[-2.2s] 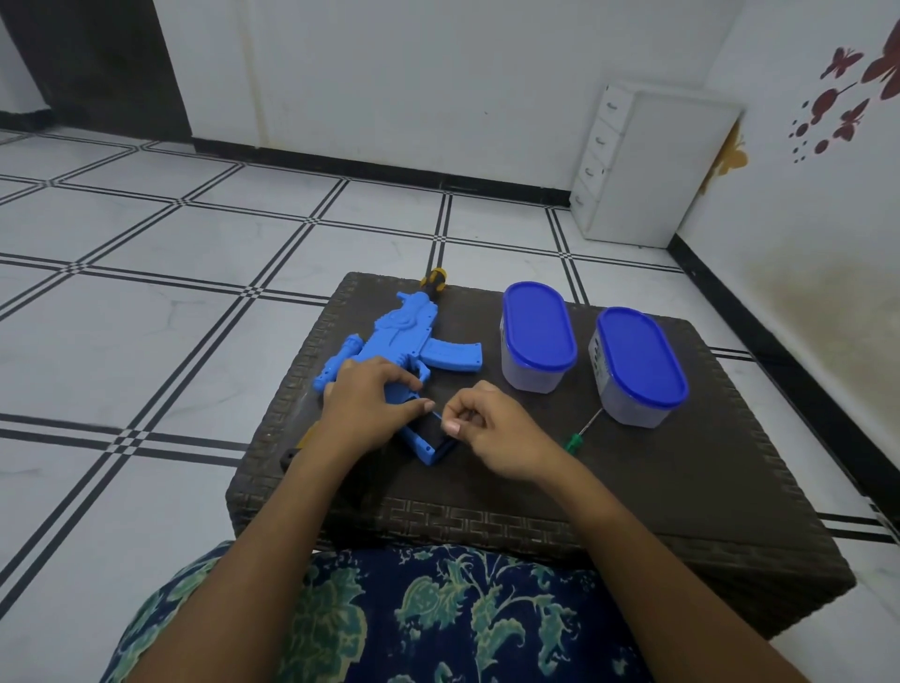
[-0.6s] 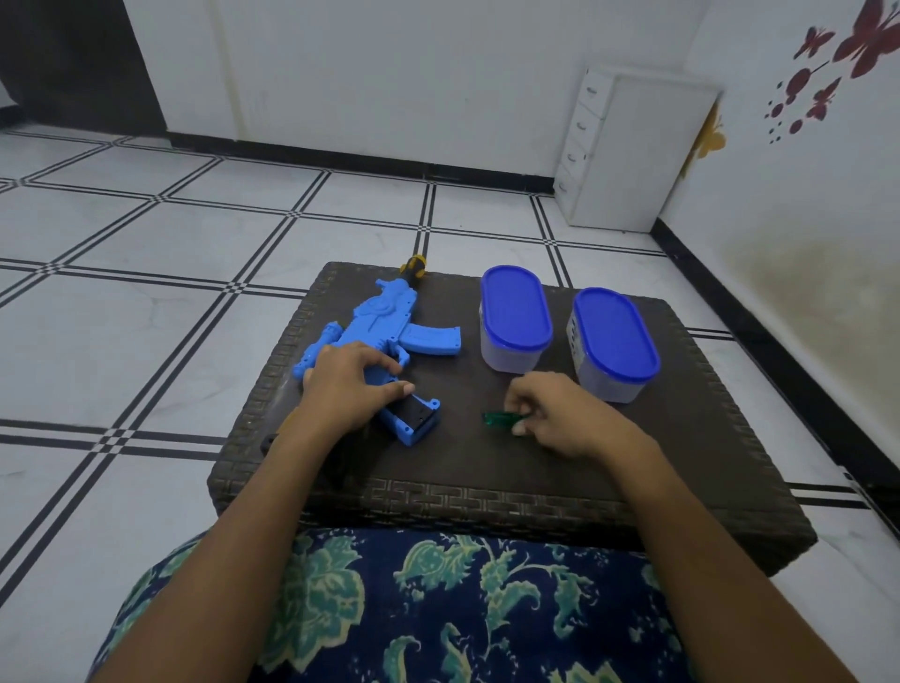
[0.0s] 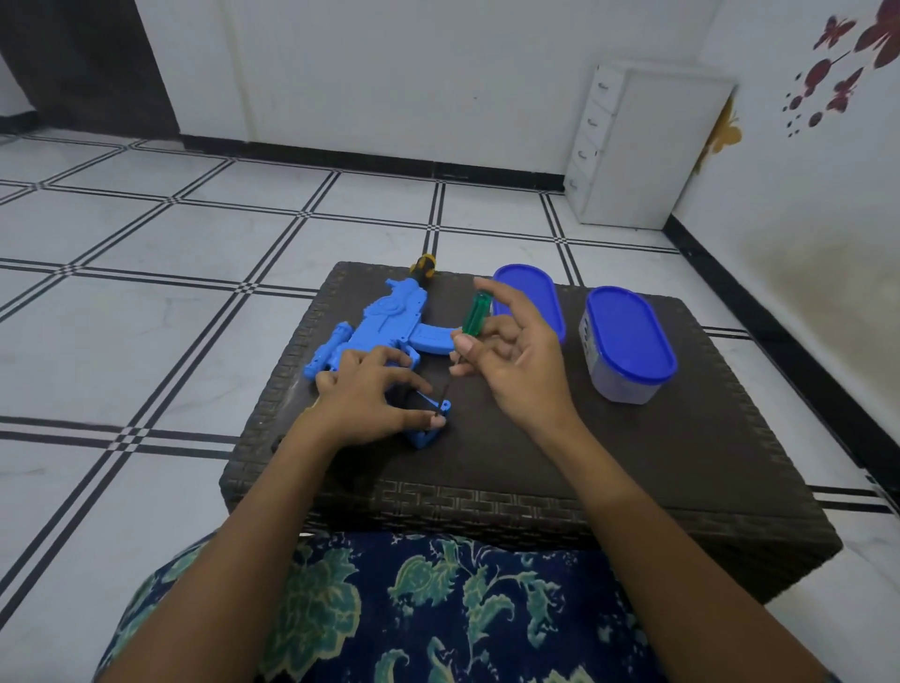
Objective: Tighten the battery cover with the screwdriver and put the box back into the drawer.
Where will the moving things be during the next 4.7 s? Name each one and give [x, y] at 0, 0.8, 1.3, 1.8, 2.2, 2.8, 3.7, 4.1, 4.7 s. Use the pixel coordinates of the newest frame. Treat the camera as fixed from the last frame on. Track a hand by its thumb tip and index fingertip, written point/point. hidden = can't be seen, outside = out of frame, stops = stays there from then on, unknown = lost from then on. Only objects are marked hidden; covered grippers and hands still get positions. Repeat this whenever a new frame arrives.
green-handled screwdriver: [468, 335] [456, 351] [460, 351] [465, 352] [465, 355] [474, 358] [513, 343] [504, 392] [499, 416]
left hand: [445, 419]/[435, 396] [444, 422]/[438, 396] [444, 423]/[437, 398] [440, 425]/[439, 395] [442, 422]/[439, 398] [443, 424]/[440, 396] [431, 413]/[438, 391] [430, 404]/[437, 388] [458, 339]/[458, 338]
right hand: [459, 334]/[474, 282] [463, 329]/[459, 285] [452, 333]/[458, 290] [462, 332]/[473, 299] [468, 327]/[470, 292] [464, 336]/[477, 304] [517, 322]/[537, 328] [508, 405]/[517, 396] [540, 339]/[554, 357]

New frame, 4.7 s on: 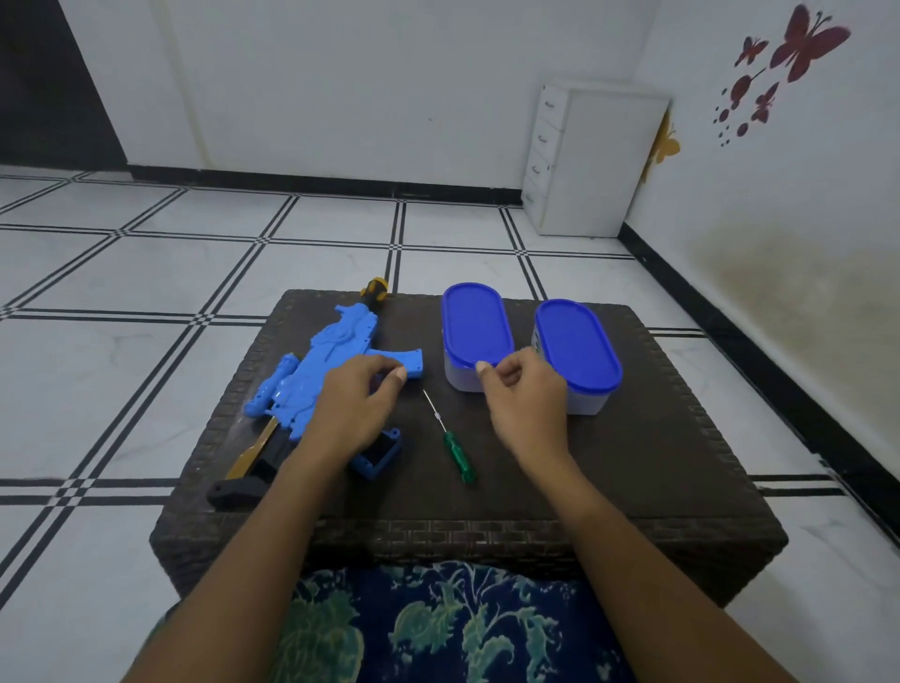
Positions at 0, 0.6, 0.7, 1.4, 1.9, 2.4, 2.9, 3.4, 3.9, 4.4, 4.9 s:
green-handled screwdriver: [450, 441] [467, 472] [463, 457] [435, 358] [443, 364] [446, 362] [445, 361] [447, 359] hidden hidden hidden
oval plastic box with blue lid: [477, 332] [483, 333] [484, 333] [506, 372] [498, 374] [496, 382] [497, 383] [497, 381] [496, 383] [515, 380] [521, 386]
oval plastic box with blue lid and label: [577, 353] [577, 353] [577, 353] [577, 353] [577, 353] [573, 354] [570, 356] [565, 379] [560, 374] [579, 378] [566, 383]
left hand: [403, 366]/[405, 364] [463, 414]/[430, 415] [463, 417]/[440, 425] [482, 331]/[436, 369] [483, 353]/[454, 369] [480, 352]/[451, 368] [479, 350]/[455, 370] [471, 343]/[459, 369] [470, 348]/[462, 370] [486, 345]/[475, 361] [488, 355]/[481, 370]
right hand: [485, 359]/[501, 376] [500, 340]/[500, 365] [506, 344]/[507, 371] [541, 390]/[554, 414] [530, 398]/[542, 421] [590, 362]/[589, 383] [593, 355]/[590, 375] [614, 377]/[609, 396] [592, 384]/[593, 388] [615, 389]/[614, 387] [583, 360]/[598, 353]

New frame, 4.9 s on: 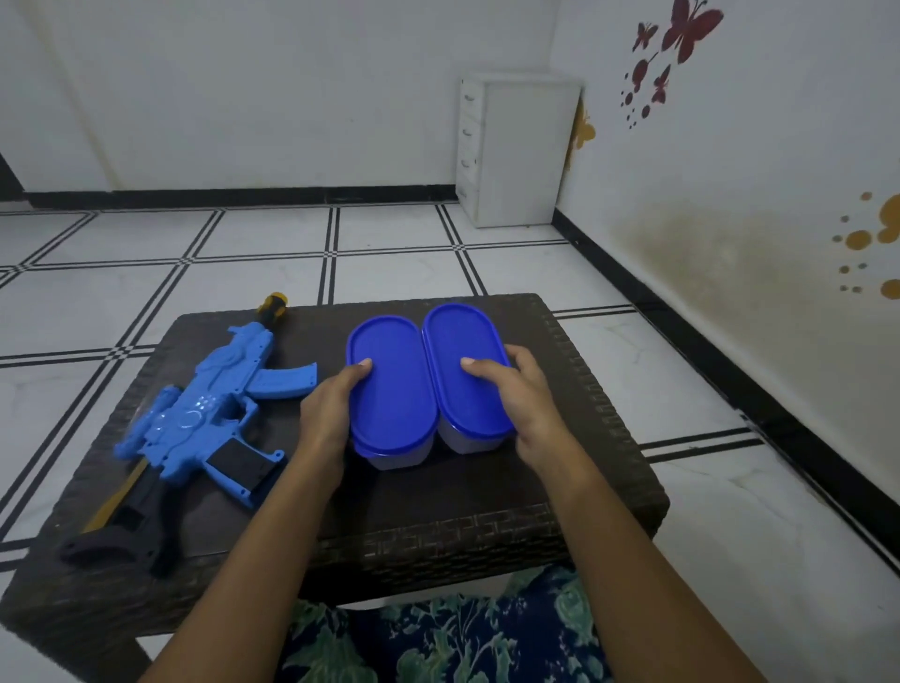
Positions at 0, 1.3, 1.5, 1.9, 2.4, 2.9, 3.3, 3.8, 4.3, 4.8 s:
green-handled screwdriver: hidden [386, 63] outside outside outside hidden hidden outside outside outside
oval plastic box with blue lid: [391, 390] [466, 54] outside outside outside outside outside outside outside outside
oval plastic box with blue lid and label: [470, 376] [581, 112] outside outside outside outside outside outside outside outside
left hand: [372, 359]/[370, 375] [443, 47]/[450, 31] outside outside outside outside outside outside outside outside
right hand: [463, 354]/[485, 344] [584, 90]/[604, 113] outside outside outside outside outside outside outside outside

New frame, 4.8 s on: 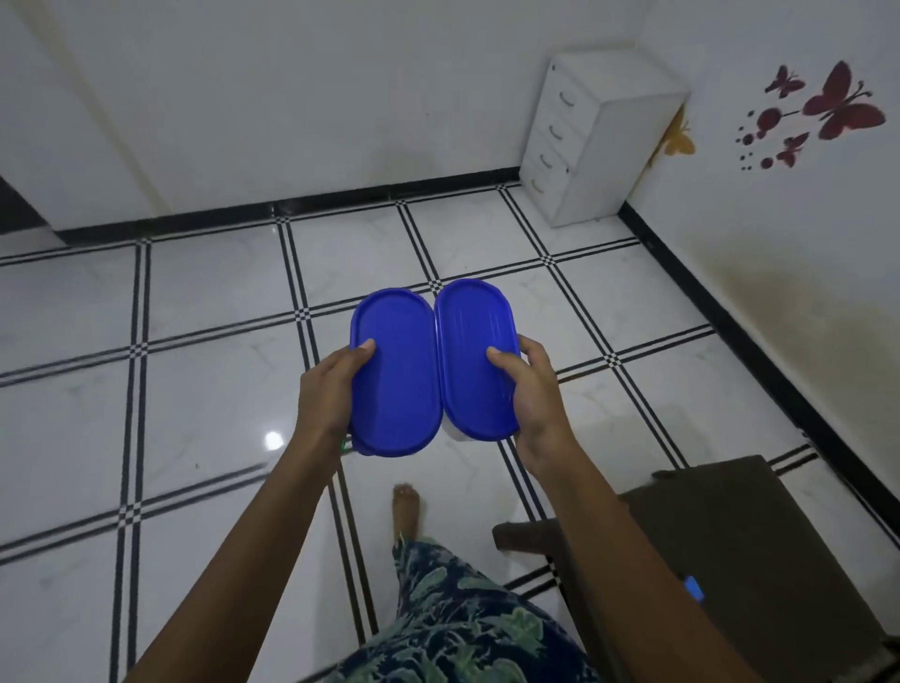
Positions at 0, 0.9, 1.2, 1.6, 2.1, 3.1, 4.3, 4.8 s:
green-handled screwdriver: [346, 444] [425, 71] [436, 20] outside [495, 22] [522, 67] [522, 56] [529, 73]
oval plastic box with blue lid: [395, 372] [436, 32] outside outside outside [539, 64] [540, 59] [548, 78]
oval plastic box with blue lid and label: [477, 359] [480, 57] [501, 23] outside [556, 14] [556, 87] [554, 70] [565, 100]
white drawer with metal handle: [570, 99] [570, 99] [570, 99] [570, 99] [570, 99] [568, 85] [552, 54] [552, 54]
left hand: [375, 343]/[378, 353] [432, 17]/[433, 27] outside outside outside [541, 53]/[538, 63] [546, 49]/[544, 58] [554, 69]/[550, 77]
right hand: [488, 350]/[500, 335] [480, 37]/[487, 56] [504, 5]/[510, 22] outside/[537, 2] [556, 0]/[558, 16] [557, 74]/[562, 88] [559, 62]/[551, 73] [571, 93]/[569, 102]

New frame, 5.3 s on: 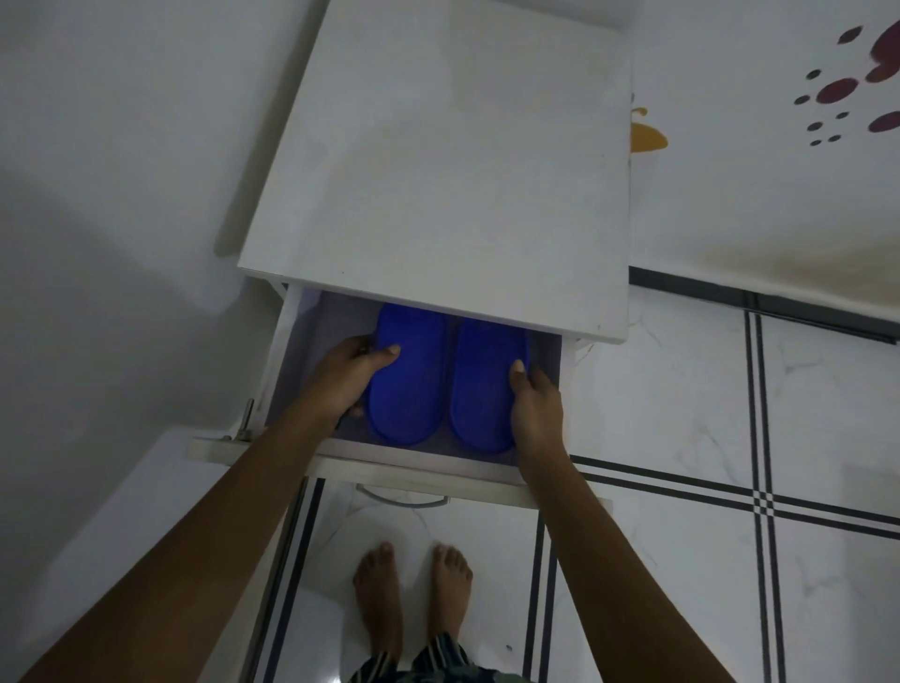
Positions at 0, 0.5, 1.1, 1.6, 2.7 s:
white drawer with metal handle: [408, 448] [408, 448] [414, 441] [424, 346] [444, 324]
left hand: [399, 340]/[392, 338] [373, 340]/[329, 330] [396, 398]/[361, 338] [420, 292]/[389, 236] [418, 293]/[419, 265]
right hand: [519, 361]/[513, 360] [508, 385]/[518, 373] [452, 422]/[505, 374] [438, 333]/[504, 266] [498, 318]/[506, 283]

